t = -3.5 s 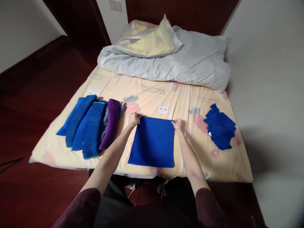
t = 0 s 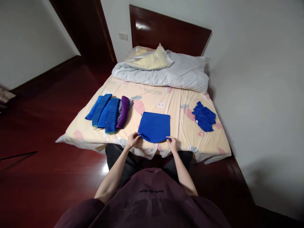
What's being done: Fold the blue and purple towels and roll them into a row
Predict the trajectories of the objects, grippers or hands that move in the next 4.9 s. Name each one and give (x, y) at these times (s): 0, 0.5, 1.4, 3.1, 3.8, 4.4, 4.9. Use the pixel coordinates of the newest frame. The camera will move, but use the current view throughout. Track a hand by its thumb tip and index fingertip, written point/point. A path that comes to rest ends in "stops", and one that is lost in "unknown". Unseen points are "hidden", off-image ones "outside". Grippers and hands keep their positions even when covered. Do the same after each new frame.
left hand: (140, 136)/(140, 135) (138, 134)/(138, 134) (138, 136)/(138, 137) (138, 136)/(138, 137) (141, 144)/(144, 136) (139, 141)/(144, 137) (138, 141)/(140, 139)

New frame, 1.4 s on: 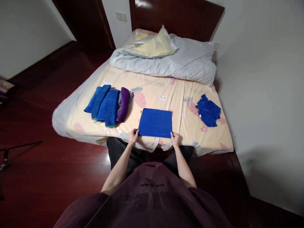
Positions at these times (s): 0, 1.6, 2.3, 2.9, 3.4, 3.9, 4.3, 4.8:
left hand: (139, 129)/(139, 130) (139, 129)/(139, 130) (142, 137)/(145, 130) (140, 135)/(145, 131) (139, 135)/(141, 133) (139, 131)/(138, 133) stops

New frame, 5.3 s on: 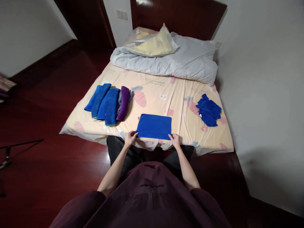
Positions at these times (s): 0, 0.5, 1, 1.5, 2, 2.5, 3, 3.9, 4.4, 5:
left hand: (138, 133)/(137, 133) (138, 132)/(137, 133) (143, 134)/(145, 130) (144, 138)/(145, 129) (140, 135)/(145, 130) (139, 131)/(140, 128) (138, 128)/(139, 129) (138, 127)/(138, 128) (138, 127)/(137, 129) (138, 127)/(137, 125)
right hand: (169, 134)/(170, 137) (169, 134)/(170, 135) (165, 136)/(162, 133) (164, 138)/(161, 132) (167, 137)/(161, 132) (167, 134)/(167, 132) (169, 131)/(169, 132) (169, 129)/(169, 131) (168, 129)/(169, 131) (172, 130)/(171, 129)

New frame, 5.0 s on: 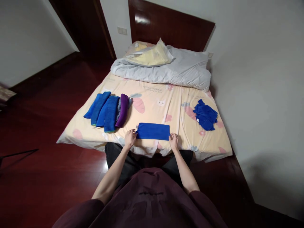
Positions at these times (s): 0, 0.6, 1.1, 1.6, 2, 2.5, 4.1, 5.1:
left hand: (137, 133)/(136, 130) (147, 139)/(148, 131) (144, 135)/(149, 131) (140, 139)/(143, 136) (139, 133)/(138, 134) (137, 130)/(138, 132) (150, 136)/(150, 130) (142, 129)/(142, 132)
right hand: (170, 135)/(170, 134) (164, 139)/(162, 133) (165, 136)/(161, 132) (165, 139)/(164, 137) (166, 135)/(167, 135) (168, 132)/(168, 133) (158, 135)/(159, 129) (164, 136)/(165, 131)

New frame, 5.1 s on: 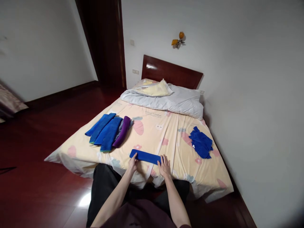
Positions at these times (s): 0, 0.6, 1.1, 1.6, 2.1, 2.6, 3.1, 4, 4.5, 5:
blue towel: (147, 157) (157, 152) (149, 142) (132, 135) (128, 133) (129, 132) (129, 132) (128, 127) (138, 130) (142, 129)
left hand: (138, 152)/(137, 155) (155, 146)/(155, 142) (152, 155)/(150, 146) (136, 149)/(134, 144) (131, 144)/(129, 141) (133, 144)/(130, 140) (133, 144)/(130, 140) (130, 144)/(123, 136) (140, 145)/(142, 143) (150, 141)/(151, 140)
right hand: (158, 161)/(160, 155) (152, 149)/(152, 141) (144, 140)/(148, 139) (127, 129)/(131, 130) (122, 128)/(128, 127) (123, 129)/(128, 128) (123, 129)/(129, 128) (125, 131)/(138, 123) (150, 142)/(157, 134) (198, 152)/(201, 150)

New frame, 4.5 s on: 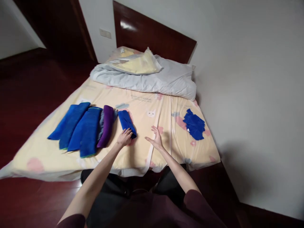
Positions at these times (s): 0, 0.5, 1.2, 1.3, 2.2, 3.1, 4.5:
blue towel: (127, 124) (133, 123) (121, 122) (121, 121) (121, 119) (119, 127) (119, 127)
blue towel with white tag: (194, 125) (194, 125) (194, 124) (194, 124) (188, 132) (176, 177) (147, 184)
left hand: (132, 139)/(134, 136) (144, 133)/(144, 131) (119, 131)/(116, 128) unknown
right hand: (146, 138)/(152, 127) (194, 136)/(197, 134) (195, 135)/(196, 133) (196, 136)/(195, 135) (184, 147)/(182, 148) (197, 187)/(206, 195) (204, 176)/(201, 175)

